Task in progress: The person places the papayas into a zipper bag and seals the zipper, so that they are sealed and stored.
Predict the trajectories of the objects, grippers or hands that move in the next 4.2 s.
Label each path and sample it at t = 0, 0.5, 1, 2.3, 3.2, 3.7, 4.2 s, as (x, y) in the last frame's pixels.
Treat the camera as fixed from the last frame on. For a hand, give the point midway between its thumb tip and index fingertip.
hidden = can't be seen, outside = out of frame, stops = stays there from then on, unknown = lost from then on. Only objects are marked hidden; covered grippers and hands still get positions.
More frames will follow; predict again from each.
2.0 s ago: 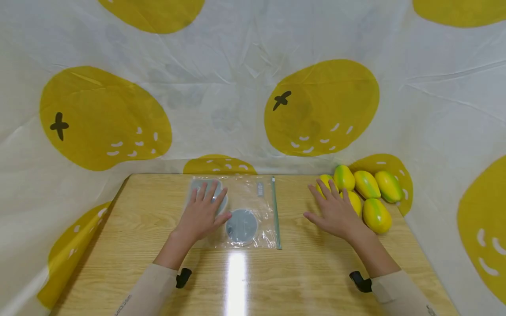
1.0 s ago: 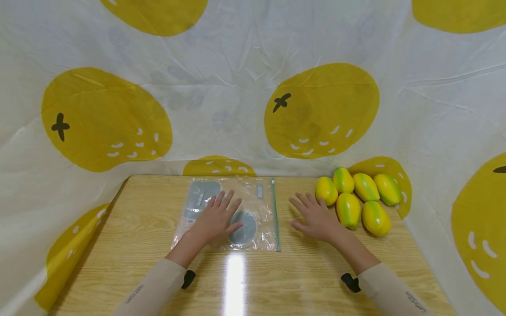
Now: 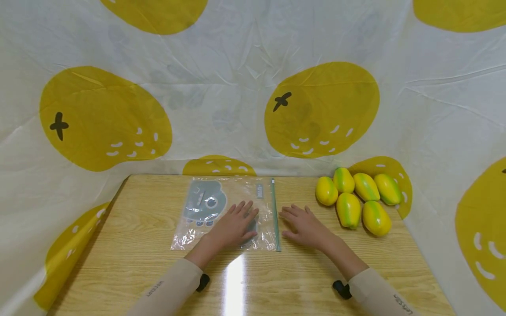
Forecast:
left hand: (262, 223) (269, 229) (268, 232) (268, 232) (268, 233) (268, 230) (270, 224)

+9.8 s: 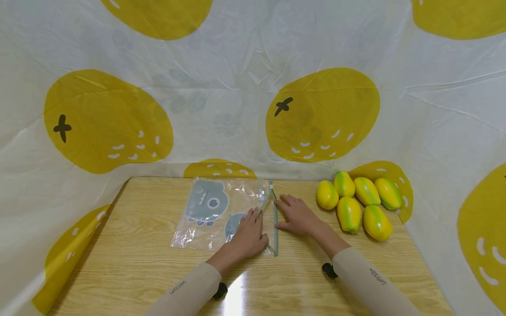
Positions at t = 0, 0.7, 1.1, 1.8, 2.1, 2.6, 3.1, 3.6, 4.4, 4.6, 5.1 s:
right hand: (280, 214) (280, 214) (281, 215) (280, 215) (281, 215) (281, 215) (281, 216) (280, 216) (286, 212) (294, 210) (321, 191)

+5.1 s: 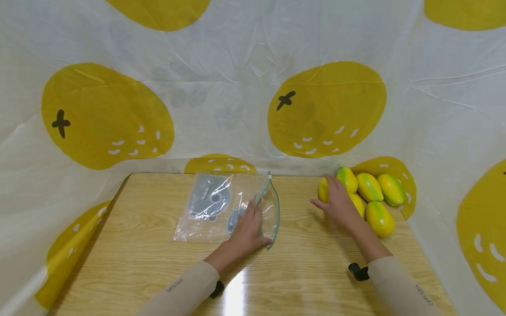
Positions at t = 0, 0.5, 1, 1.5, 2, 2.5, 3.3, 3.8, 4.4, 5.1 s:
yellow-green papaya: (327, 190) (329, 188) (322, 189) (314, 192) (311, 194) (305, 198) (283, 204) (278, 204) (275, 204) (265, 201)
right hand: (324, 188) (331, 185) (324, 190) (319, 192) (317, 195) (312, 198) (292, 204) (286, 204) (282, 204) (282, 203)

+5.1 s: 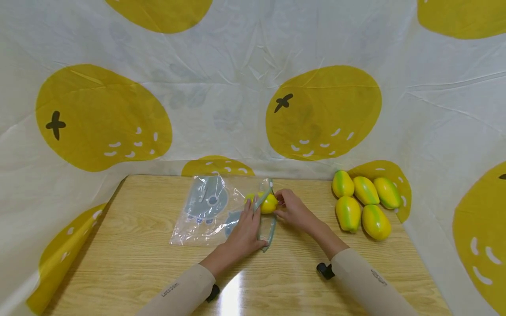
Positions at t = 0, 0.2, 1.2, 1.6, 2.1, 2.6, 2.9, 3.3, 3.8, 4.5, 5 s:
yellow-green papaya: (263, 204) (260, 202) (251, 198) stops
yellow-green papaya: (348, 213) (348, 213) (348, 213) (348, 213) (348, 213) (347, 213) (344, 212) (341, 214) (341, 214) (328, 205) (308, 201)
right hand: (279, 205) (278, 205) (285, 203) (311, 197) (344, 197) (352, 204) (350, 209) (345, 213) (347, 214) (335, 205) (317, 202)

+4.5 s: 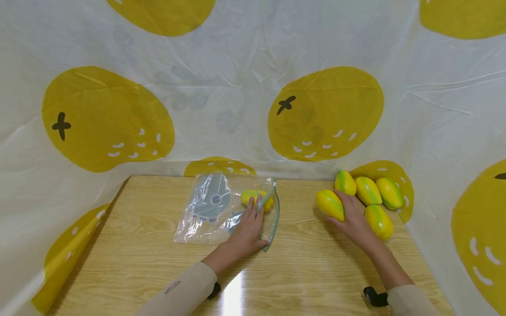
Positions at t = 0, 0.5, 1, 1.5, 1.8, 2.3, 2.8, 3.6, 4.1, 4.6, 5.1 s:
yellow-green papaya: (330, 205) (311, 202) (298, 204) (290, 204) (288, 204) (285, 205) (278, 205) (265, 201) (259, 198) stops
right hand: (337, 205) (320, 203) (306, 204) (299, 205) (297, 205) (298, 202) (288, 205) (284, 202) (283, 197) (284, 197) (313, 200)

